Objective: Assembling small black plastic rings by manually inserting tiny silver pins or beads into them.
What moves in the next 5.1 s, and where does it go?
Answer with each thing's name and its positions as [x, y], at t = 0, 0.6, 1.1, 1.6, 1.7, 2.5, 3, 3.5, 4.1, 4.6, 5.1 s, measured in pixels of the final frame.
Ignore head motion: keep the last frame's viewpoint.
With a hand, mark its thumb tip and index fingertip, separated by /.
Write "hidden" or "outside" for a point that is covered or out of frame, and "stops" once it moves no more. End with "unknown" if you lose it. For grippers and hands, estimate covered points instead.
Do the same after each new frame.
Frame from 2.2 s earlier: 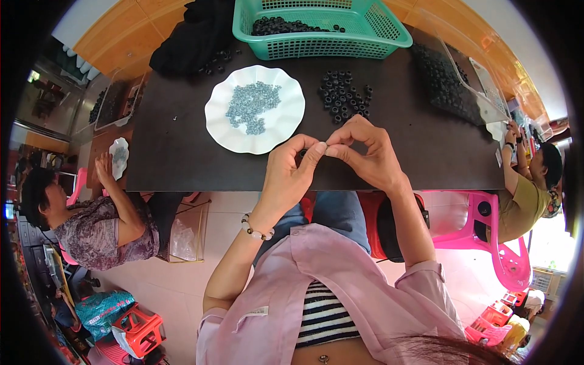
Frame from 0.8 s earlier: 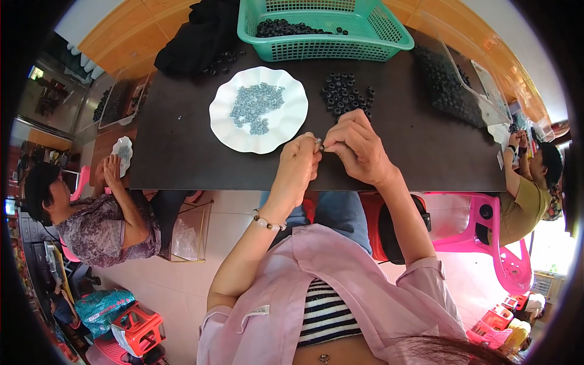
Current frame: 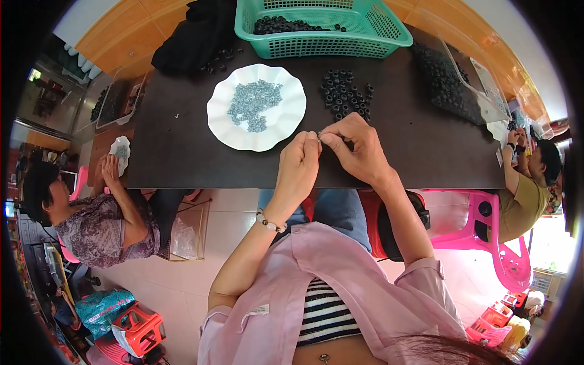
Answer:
black plastic ring: hidden hidden hidden hidden hidden [295, 163] [308, 173] [317, 178] [326, 177] [333, 177] [326, 174]
tiny silver pin: [322, 144] [323, 143] [324, 149] [321, 146] [320, 145] [316, 140] [314, 176] hidden hidden [333, 178] [327, 174]
left hand: [314, 134]/[316, 153] [315, 135]/[314, 149] [319, 142]/[316, 151] [308, 128]/[309, 147] [309, 127]/[308, 148] [288, 161]/[303, 146] [300, 168]/[314, 156] [313, 174]/[324, 165] [324, 173]/[336, 171] [322, 176]/[332, 181] [317, 175]/[326, 173]
right hand: [329, 137]/[328, 134] [329, 145]/[329, 143] [328, 151]/[330, 148] [333, 141]/[334, 138] [332, 140]/[333, 137] [327, 143]/[327, 139] [328, 176]/[321, 170] [331, 182]/[331, 178] [333, 181]/[330, 170] [338, 185]/[335, 169] [359, 143]/[364, 134]

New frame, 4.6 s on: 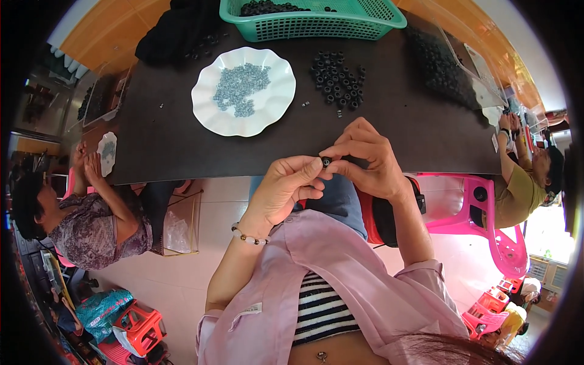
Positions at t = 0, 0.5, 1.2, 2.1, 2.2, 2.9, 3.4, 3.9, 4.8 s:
black plastic ring: [326, 162] [318, 159] [309, 152] [320, 166] [320, 165] [308, 161] [313, 165] [336, 182] [320, 170]
black plastic ring cap: hidden hidden hidden hidden hidden hidden [374, 97] [361, 117] [327, 168]
tiny silver pin: [326, 162] [319, 159] [309, 152] [320, 166] [320, 165] [308, 160] [313, 165] [337, 182] hidden
left hand: [314, 161]/[325, 166] [308, 160]/[318, 158] [295, 152]/[310, 152] [309, 167]/[321, 169] [308, 166]/[320, 167] [300, 161]/[313, 161] [305, 166]/[317, 166] [326, 185]/[341, 178] [309, 175]/[319, 167]
right hand: [332, 170]/[327, 153] [352, 126]/[357, 116] [334, 129]/[336, 114] [328, 173]/[325, 159] [329, 170]/[327, 156] [366, 83]/[363, 78] [379, 101]/[375, 93] [358, 182]/[357, 169] [330, 178]/[330, 163]

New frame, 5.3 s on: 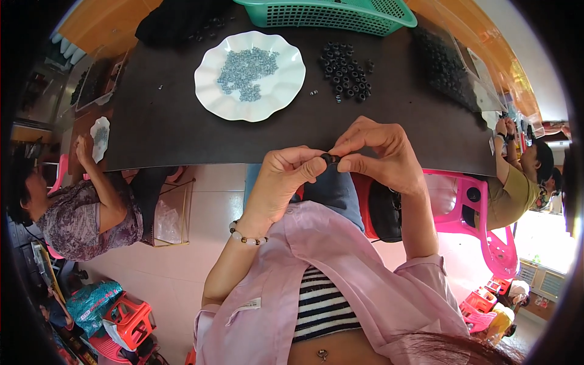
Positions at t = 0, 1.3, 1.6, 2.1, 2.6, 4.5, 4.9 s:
black plastic ring: [327, 159] [332, 175] [335, 186] [360, 256] hidden [378, 132] [369, 133]
black plastic ring cap: [335, 160] [340, 176] [342, 186] [366, 256] hidden [386, 135] [376, 135]
left hand: [320, 163]/[324, 157] [328, 183]/[331, 175] [333, 193]/[336, 176] [351, 257]/[351, 249] [355, 240]/[352, 238] [355, 127]/[369, 136] [358, 139]/[364, 143]
right hand: [339, 168]/[338, 156] [344, 191]/[328, 165] [347, 199]/[327, 173] [365, 257]/[356, 236] [361, 227]/[351, 220] [387, 150]/[382, 118] [373, 154]/[366, 121]

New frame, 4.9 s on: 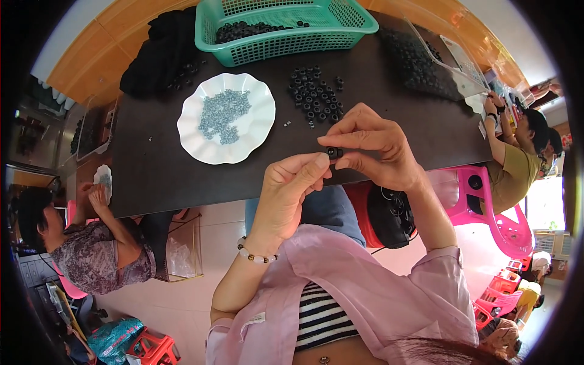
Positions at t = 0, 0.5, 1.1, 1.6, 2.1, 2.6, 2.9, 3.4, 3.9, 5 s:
black plastic ring: hidden hidden hidden [320, 83] [333, 104] [314, 152] [310, 164] [305, 167] [285, 171] [291, 178]
left hand: [320, 160]/[331, 162] [283, 149]/[291, 148] [294, 155]/[300, 154] [298, 158]/[303, 157] [290, 150]/[297, 144] [303, 158]/[307, 145] [305, 167]/[307, 153] [303, 173]/[303, 157] [280, 175]/[289, 163] [285, 182]/[295, 168]
right hand: [338, 171]/[325, 142] [419, 56]/[422, 42] [354, 79]/[348, 73] [331, 86]/[320, 81] [340, 97]/[327, 105] [321, 139]/[311, 158] [313, 154]/[315, 173] [308, 157]/[310, 172] [294, 123]/[290, 118] [300, 182]/[295, 169]

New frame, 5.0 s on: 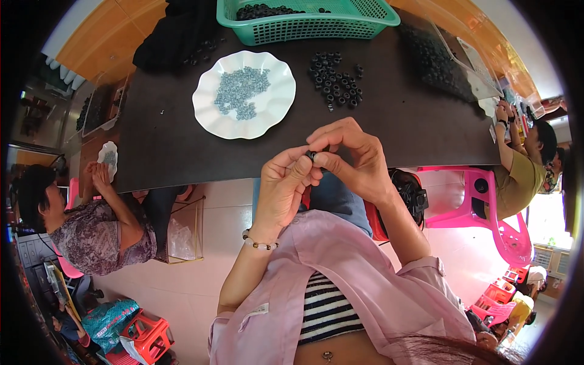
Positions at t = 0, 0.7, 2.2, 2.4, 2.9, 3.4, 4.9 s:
black plastic ring: [310, 156] [324, 158] [304, 143] [305, 143] [306, 143] [306, 144] [312, 137]
tiny silver pin: hidden [326, 158] [305, 143] [305, 143] [306, 143] [307, 144] [312, 136]
left hand: [303, 159]/[313, 147] [312, 156]/[328, 155] [294, 142]/[309, 141] [293, 142]/[309, 142] [294, 142]/[311, 143] [294, 143]/[311, 144] [300, 137]/[320, 138]
right hand: [318, 160]/[315, 147] [332, 166]/[327, 152] [371, 76]/[368, 69] [369, 79]/[366, 72] [367, 80]/[364, 74] [366, 82]/[365, 76] [370, 92]/[365, 85]

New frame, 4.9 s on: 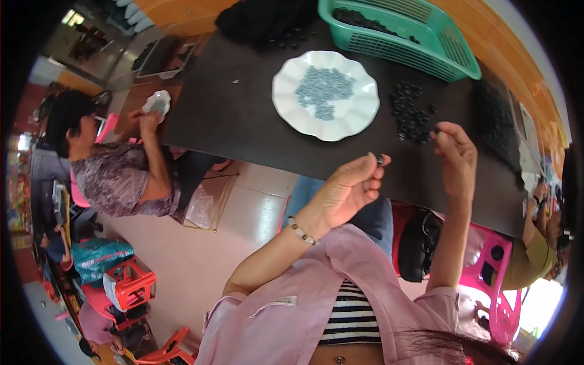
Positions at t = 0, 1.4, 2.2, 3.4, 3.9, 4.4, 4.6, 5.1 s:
black plastic ring: [379, 160] [366, 176] [367, 180] [373, 190] [374, 198] [375, 204] [375, 206] [377, 193]
black plastic ring cap: [434, 132] [374, 178] [373, 181] [379, 193] [379, 202] [379, 206] [379, 209] [382, 195]
left hand: [368, 156]/[385, 163] [358, 175]/[367, 174] [357, 176]/[360, 183] [363, 185]/[366, 201] [366, 194]/[370, 205] [363, 196]/[370, 209] [365, 200]/[372, 210] [366, 188]/[372, 201]
right hand: [439, 135]/[436, 126] [376, 185]/[382, 173] [377, 185]/[382, 176] [381, 204]/[363, 184] [383, 211]/[367, 189] [377, 211]/[367, 194] [376, 214]/[368, 197] [381, 215]/[369, 185]

